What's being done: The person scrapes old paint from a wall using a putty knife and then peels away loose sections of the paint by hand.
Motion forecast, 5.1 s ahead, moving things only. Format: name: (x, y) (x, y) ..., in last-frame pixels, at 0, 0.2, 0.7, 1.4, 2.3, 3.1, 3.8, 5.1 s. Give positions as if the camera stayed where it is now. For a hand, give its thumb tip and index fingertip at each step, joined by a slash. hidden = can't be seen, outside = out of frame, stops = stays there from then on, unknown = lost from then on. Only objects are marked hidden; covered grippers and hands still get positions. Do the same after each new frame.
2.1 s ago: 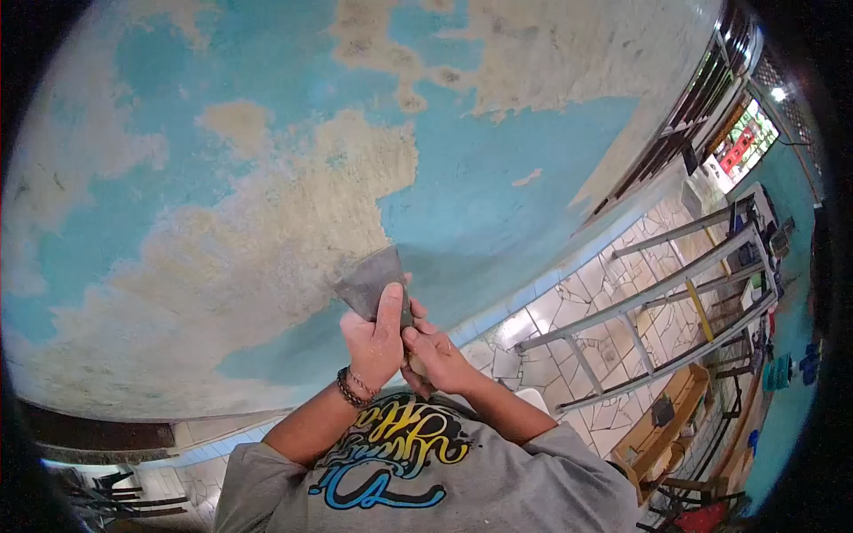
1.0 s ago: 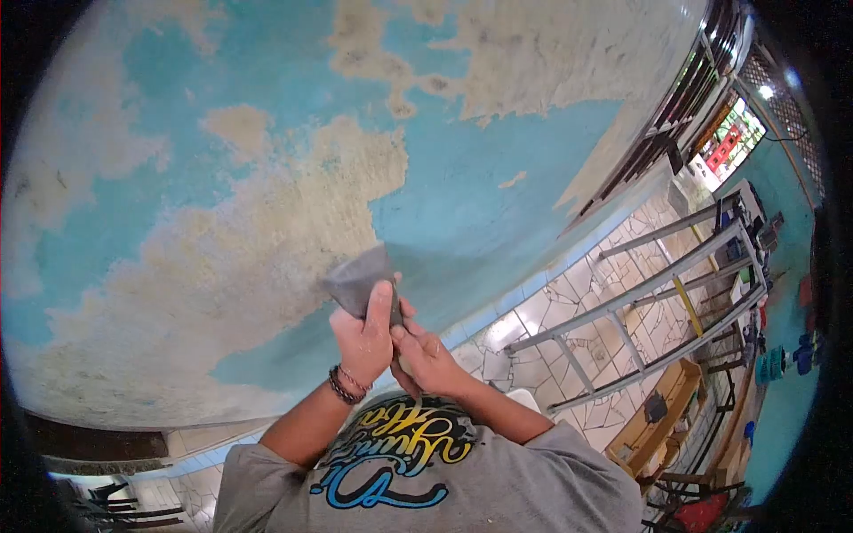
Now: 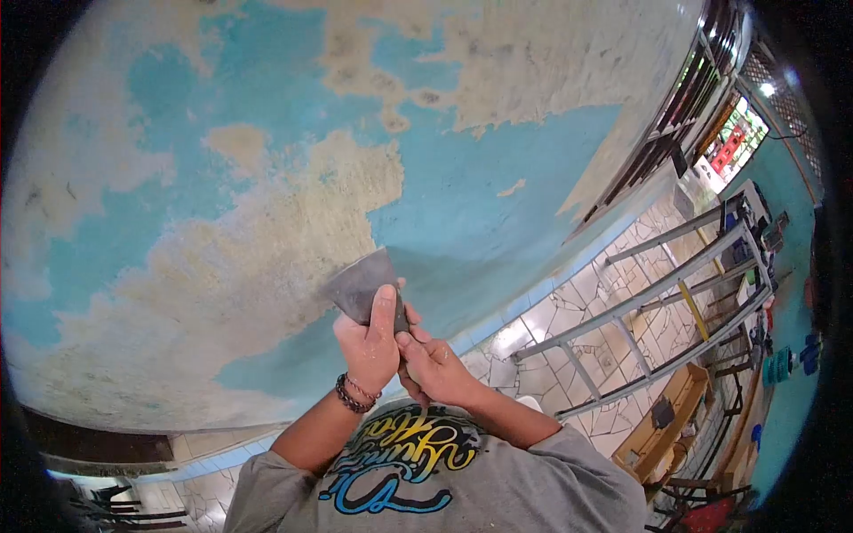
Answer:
metal putty knife: (380, 302) (374, 301) (375, 295) (378, 303) (374, 296) (372, 290) stops
right hand: (400, 332)/(394, 367) (400, 338)/(384, 338) (399, 334)/(397, 368) (398, 335)/(383, 355) (397, 336)/(385, 367) (395, 329)/(383, 355) (397, 327)/(383, 348) (398, 320)/(381, 356)

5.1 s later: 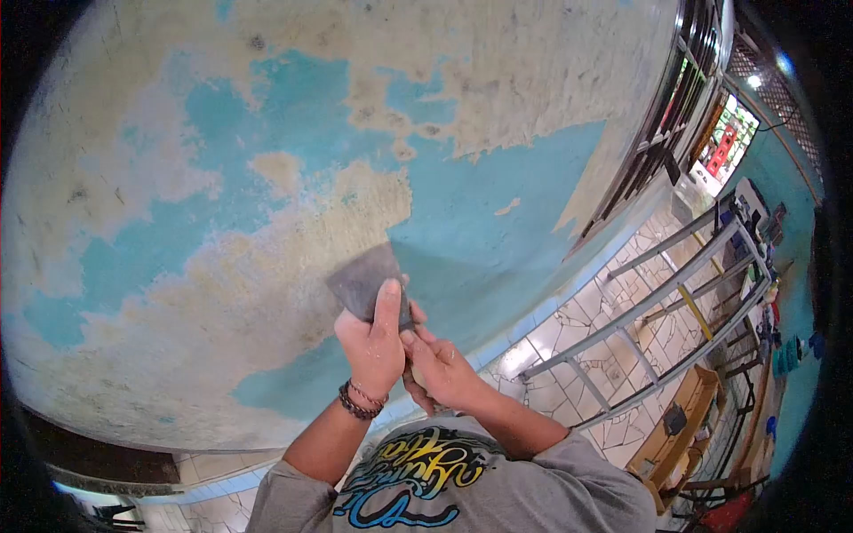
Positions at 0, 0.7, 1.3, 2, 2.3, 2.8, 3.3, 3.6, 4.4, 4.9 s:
right hand: (410, 328)/(394, 363) (408, 337)/(393, 360) (411, 335)/(399, 363) (407, 331)/(389, 344) (405, 332)/(385, 334) (409, 331)/(391, 349) stops

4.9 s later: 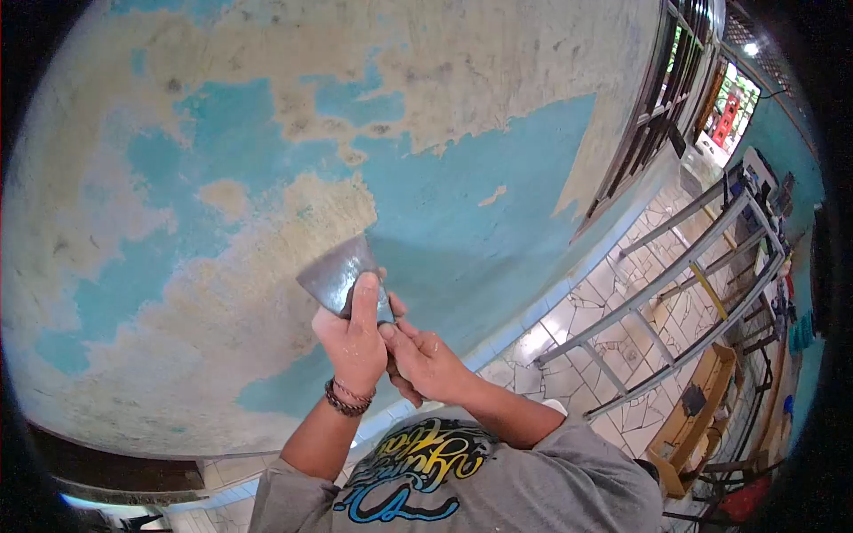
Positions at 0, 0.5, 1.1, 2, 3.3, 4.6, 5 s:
metal putty knife: (357, 293) (365, 306) (364, 306) (365, 298) (431, 338) (373, 360) (376, 331)
left hand: (365, 275)/(381, 280) (368, 285)/(383, 287) (371, 287)/(383, 288) (370, 281)/(385, 283) (409, 356)/(412, 350) (369, 342)/(392, 343) (374, 320)/(394, 326)
right hand: (385, 330)/(380, 359) (389, 336)/(386, 367) (390, 336)/(381, 364) (395, 328)/(408, 378) (459, 371)/(451, 368) (384, 358)/(375, 381) (387, 328)/(382, 355)

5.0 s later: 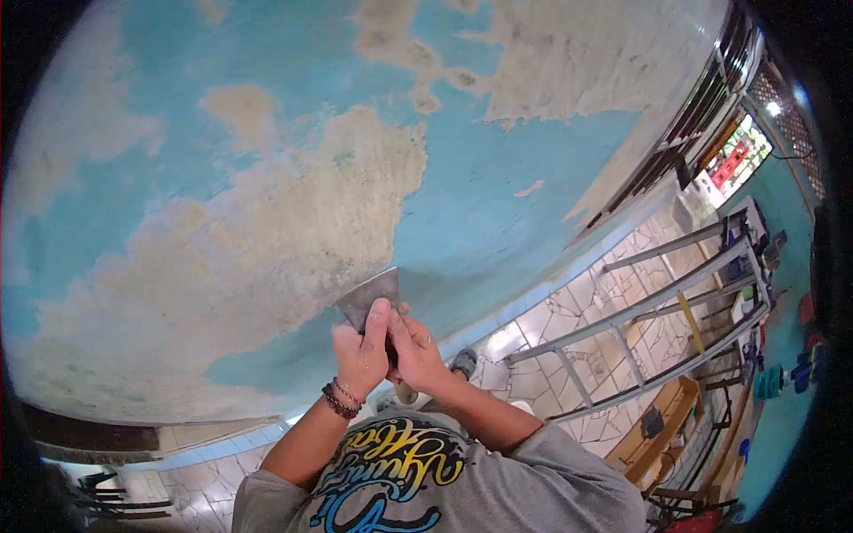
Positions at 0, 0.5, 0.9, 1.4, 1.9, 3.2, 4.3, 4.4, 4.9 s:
right hand: (390, 312)/(379, 341) (386, 314)/(375, 322) (387, 311)/(373, 314) (390, 316)/(378, 327) (390, 320)/(374, 332) (387, 316)/(376, 332) (384, 318)/(380, 330) (383, 323)/(380, 335) (385, 323)/(380, 324)

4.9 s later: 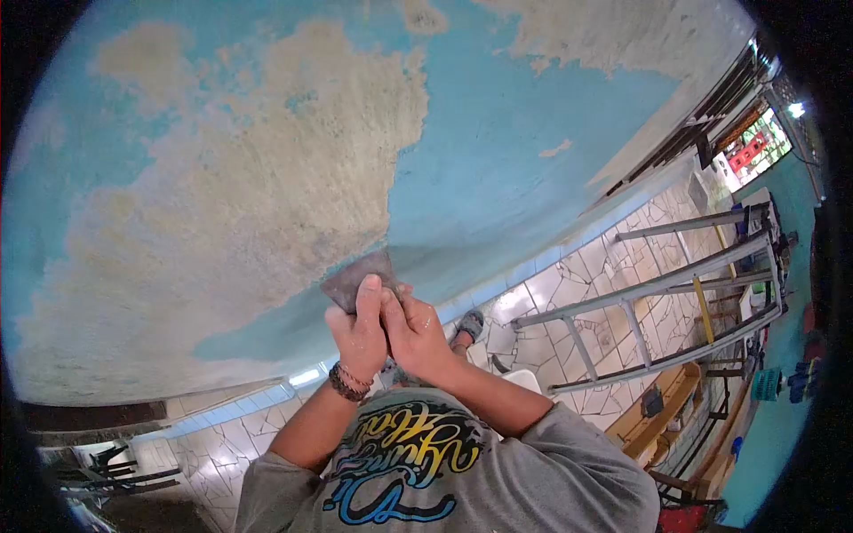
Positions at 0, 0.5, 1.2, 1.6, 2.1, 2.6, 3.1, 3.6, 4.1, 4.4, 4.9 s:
metal putty knife: (368, 293) (395, 353) (404, 310) (405, 269) (408, 272) (439, 267) (446, 267) (445, 273) (436, 276) (448, 274) (451, 272)
left hand: (370, 276)/(393, 296) (363, 337)/(372, 332) (454, 344)/(432, 310) (469, 292)/(431, 255) (480, 296)/(433, 264) (486, 302)/(439, 261) (490, 306)/(439, 259) (488, 314)/(441, 264) (487, 314)/(445, 268) (489, 313)/(448, 257) (489, 314)/(450, 254)
right hand: (382, 300)/(377, 301) (432, 387)/(430, 374) (693, 389)/(538, 354) (511, 497)/(458, 388) (492, 458)/(446, 382) (579, 451)/(515, 380) (566, 477)/(514, 390) (549, 505)/(502, 411) (533, 484)/(485, 393) (558, 495)/(514, 406) (585, 460)/(524, 385)

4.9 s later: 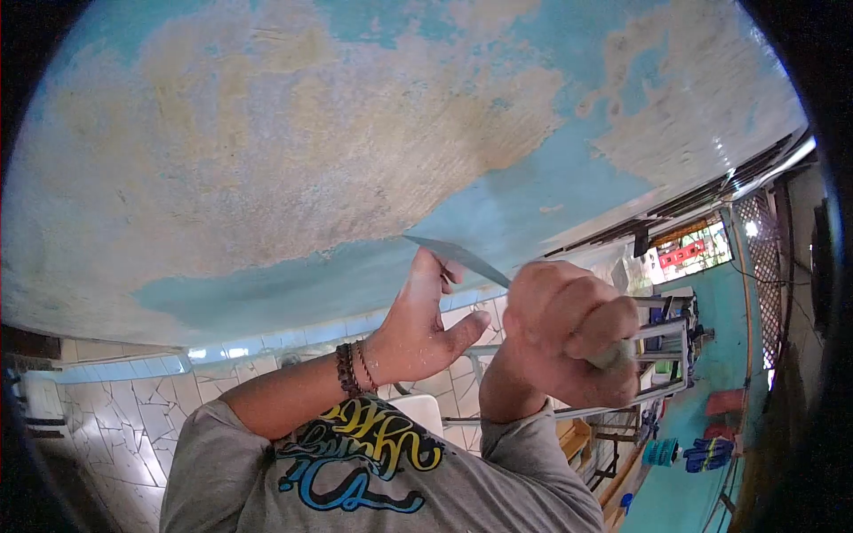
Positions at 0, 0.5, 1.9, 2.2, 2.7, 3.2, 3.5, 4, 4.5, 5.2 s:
metal putty knife: (490, 273) (478, 272) (464, 281) (454, 282) (431, 280) (448, 284) (436, 285) (428, 281) (445, 273) (442, 299)
left hand: (481, 319)/(462, 262) (469, 319)/(453, 253) (466, 320)/(443, 260) (458, 324)/(435, 269) (443, 323)/(418, 261) (453, 321)/(429, 257) (450, 321)/(422, 268) (443, 315)/(415, 269) (448, 322)/(418, 270) (431, 329)/(399, 257)
right hand: (623, 388)/(571, 352) (613, 368)/(560, 336) (583, 406)/(532, 371) (571, 395)/(525, 369) (551, 401)/(515, 369) (561, 434)/(519, 385) (552, 432)/(500, 383) (526, 389)/(482, 356) (586, 391)/(530, 361) (501, 460)/(469, 403)

